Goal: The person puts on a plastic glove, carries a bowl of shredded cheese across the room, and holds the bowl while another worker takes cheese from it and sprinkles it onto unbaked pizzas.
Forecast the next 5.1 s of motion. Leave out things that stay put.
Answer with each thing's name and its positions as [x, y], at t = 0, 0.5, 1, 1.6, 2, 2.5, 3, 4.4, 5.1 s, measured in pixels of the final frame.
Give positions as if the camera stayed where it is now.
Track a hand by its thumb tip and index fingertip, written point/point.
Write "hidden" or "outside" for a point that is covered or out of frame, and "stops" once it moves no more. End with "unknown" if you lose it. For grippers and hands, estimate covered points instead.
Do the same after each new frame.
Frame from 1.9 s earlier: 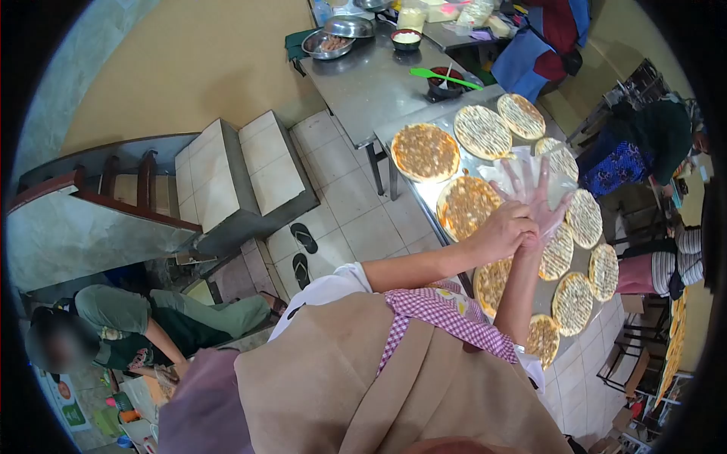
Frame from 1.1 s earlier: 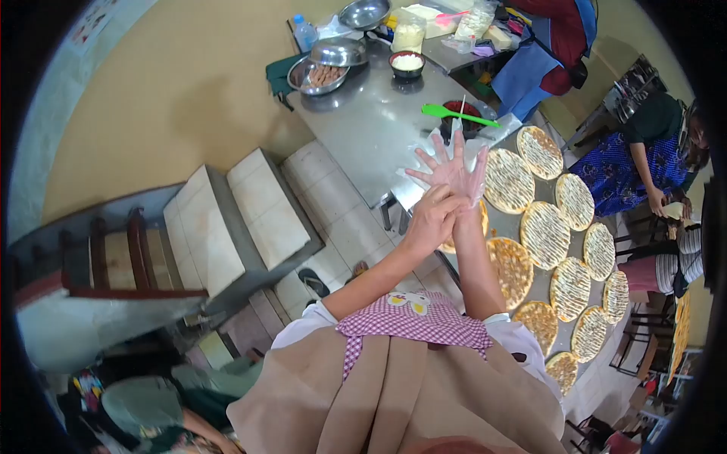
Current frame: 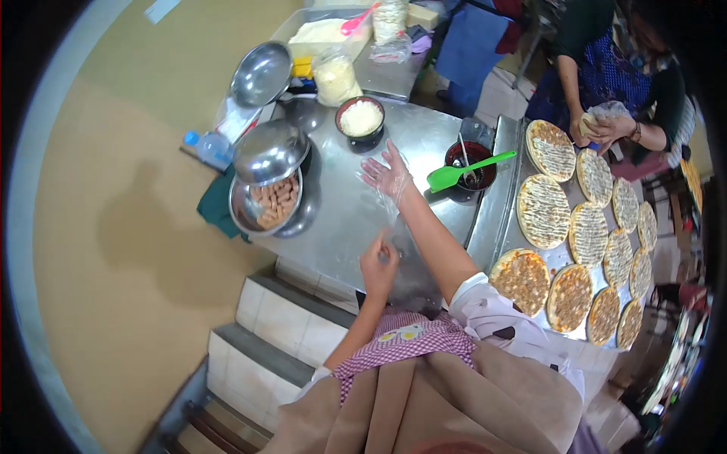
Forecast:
black and red bowl of shredded cheese: [360, 119] [361, 132] [430, 267] [511, 420] [532, 442] [553, 450] outside outside outside
left hand: [391, 248]/[388, 231] [334, 250]/[340, 241] [396, 296]/[392, 301] [502, 387]/[508, 384] [545, 412]/[546, 408] [587, 434]/[568, 437] outside outside outside
right hand: [389, 139]/[378, 152] [365, 139]/[359, 141] [446, 293]/[450, 284] [500, 440]/[505, 431] outside/[523, 450] outside outside outside outside

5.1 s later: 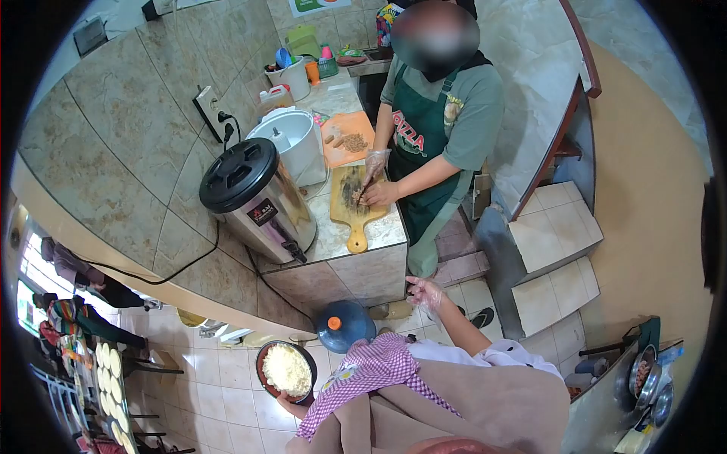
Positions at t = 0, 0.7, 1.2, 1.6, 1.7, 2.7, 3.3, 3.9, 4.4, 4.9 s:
black and red bowl of shredded cheese: [286, 371] [273, 379] [271, 377] [276, 376] [278, 377] [286, 372] [297, 378] [229, 430] [172, 397] [136, 353]
left hand: [282, 390]/[281, 384] [268, 399]/[272, 397] [264, 398]/[266, 395] [272, 398]/[273, 394] [274, 398]/[274, 394] [284, 391]/[282, 391] [299, 404]/[299, 398] [228, 452]/[233, 444] [170, 376]/[176, 369] [161, 328]/[168, 322]
right hand: [416, 281]/[408, 279] [445, 148]/[435, 129] [398, 279]/[391, 271] [395, 302]/[389, 296] [394, 301]/[389, 294] [439, 312]/[439, 318] [412, 321]/[414, 325] [231, 406]/[233, 408] [194, 381]/[196, 382] [195, 351]/[196, 352]

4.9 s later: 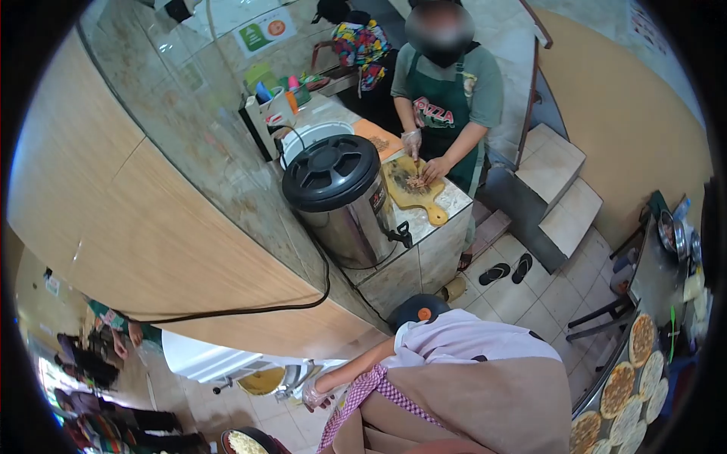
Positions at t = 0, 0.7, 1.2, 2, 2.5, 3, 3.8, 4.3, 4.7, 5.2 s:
black and red bowl of shredded cheese: [252, 445] [237, 419] [265, 424] [221, 403] [199, 333] [245, 350] [249, 339] [247, 339] [255, 335] [267, 340]
left hand: [276, 395]/[277, 384] [248, 426]/[244, 415] [277, 440]/[276, 438] [224, 415]/[224, 416] [202, 338]/[209, 334] [234, 355]/[244, 351] [233, 339]/[243, 335] [233, 338]/[241, 338] [240, 336]/[245, 335] [250, 342]/[261, 335]
right hand: [315, 406]/[314, 409] [315, 391]/[314, 394] [298, 382]/[300, 386] [239, 360]/[239, 363] [264, 337]/[265, 339] [321, 359]/[322, 357] [366, 412]/[363, 414] [348, 388]/[348, 380] [293, 387]/[299, 373] [307, 386]/[310, 380]

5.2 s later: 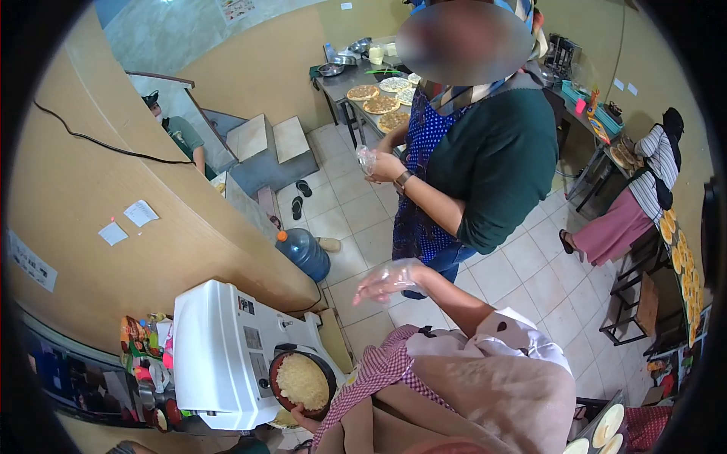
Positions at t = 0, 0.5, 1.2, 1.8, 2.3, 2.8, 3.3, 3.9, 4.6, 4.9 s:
black and red bowl of shredded cheese: [302, 382] [313, 371] [311, 403] [336, 428] [337, 435] outside outside outside hidden hidden
left hand: [299, 402]/[295, 393] [308, 392]/[307, 381] [315, 425]/[307, 411] [348, 442]/[342, 438] [352, 448]/[342, 443] outside outside outside unknown
right hand: [364, 296]/[359, 302] [391, 262]/[386, 273] [320, 311]/[320, 316] [319, 384]/[326, 389] [328, 390]/[331, 393] [298, 425]/[302, 429] outside outside unknown

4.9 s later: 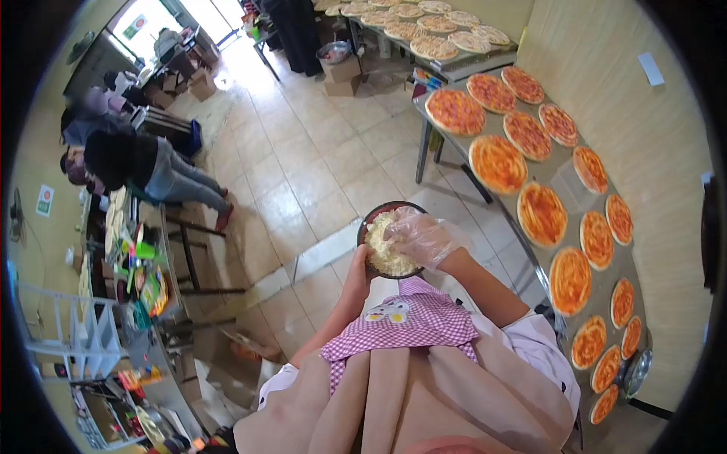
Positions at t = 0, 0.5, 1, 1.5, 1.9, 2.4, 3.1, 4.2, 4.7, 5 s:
black and red bowl of shredded cheese: [393, 239] [373, 70] [384, 26] [384, 3] outside outside outside outside outside outside
left hand: [369, 250]/[378, 247] [352, 74]/[358, 77] [369, 24]/[374, 29] [372, 2]/[375, 6] outside outside outside outside outside outside
right hand: [392, 247]/[390, 237] [370, 46]/[370, 44] [380, 11]/[382, 11] outside outside outside outside outside outside outside

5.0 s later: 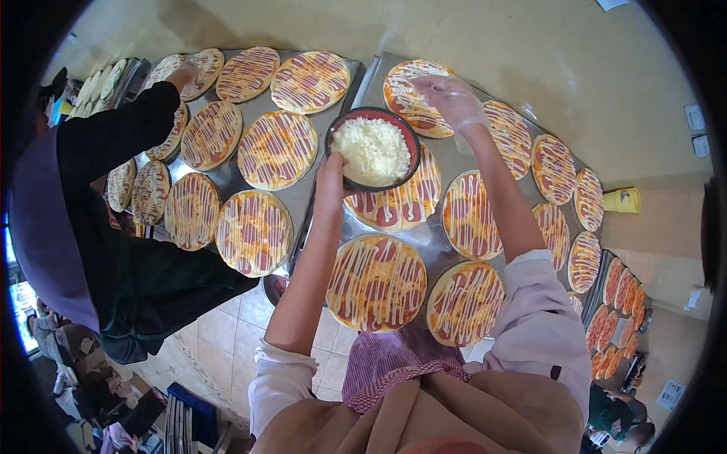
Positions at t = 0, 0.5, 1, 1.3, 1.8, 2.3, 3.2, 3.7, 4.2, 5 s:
black and red bowl of shredded cheese: [373, 149] [383, 142] [341, 146] [304, 158] [322, 160] [390, 129] [377, 137] [357, 161] [397, 151] [402, 172]
left hand: [339, 154]/[349, 153] [353, 148]/[357, 146] [313, 159]/[320, 153] [278, 179]/[281, 170] [290, 179]/[296, 171] [361, 134]/[364, 133] [345, 147]/[347, 142] [323, 175]/[329, 174] [366, 160]/[373, 157] [368, 181]/[376, 179]
right hand: [422, 95]/[414, 85] [413, 97]/[407, 94] [428, 92]/[421, 88] [386, 115]/[383, 113] [429, 86]/[428, 83] [447, 89]/[443, 83] [463, 80]/[464, 78] [434, 108]/[424, 104] [463, 99]/[456, 89] [465, 102]/[464, 93]

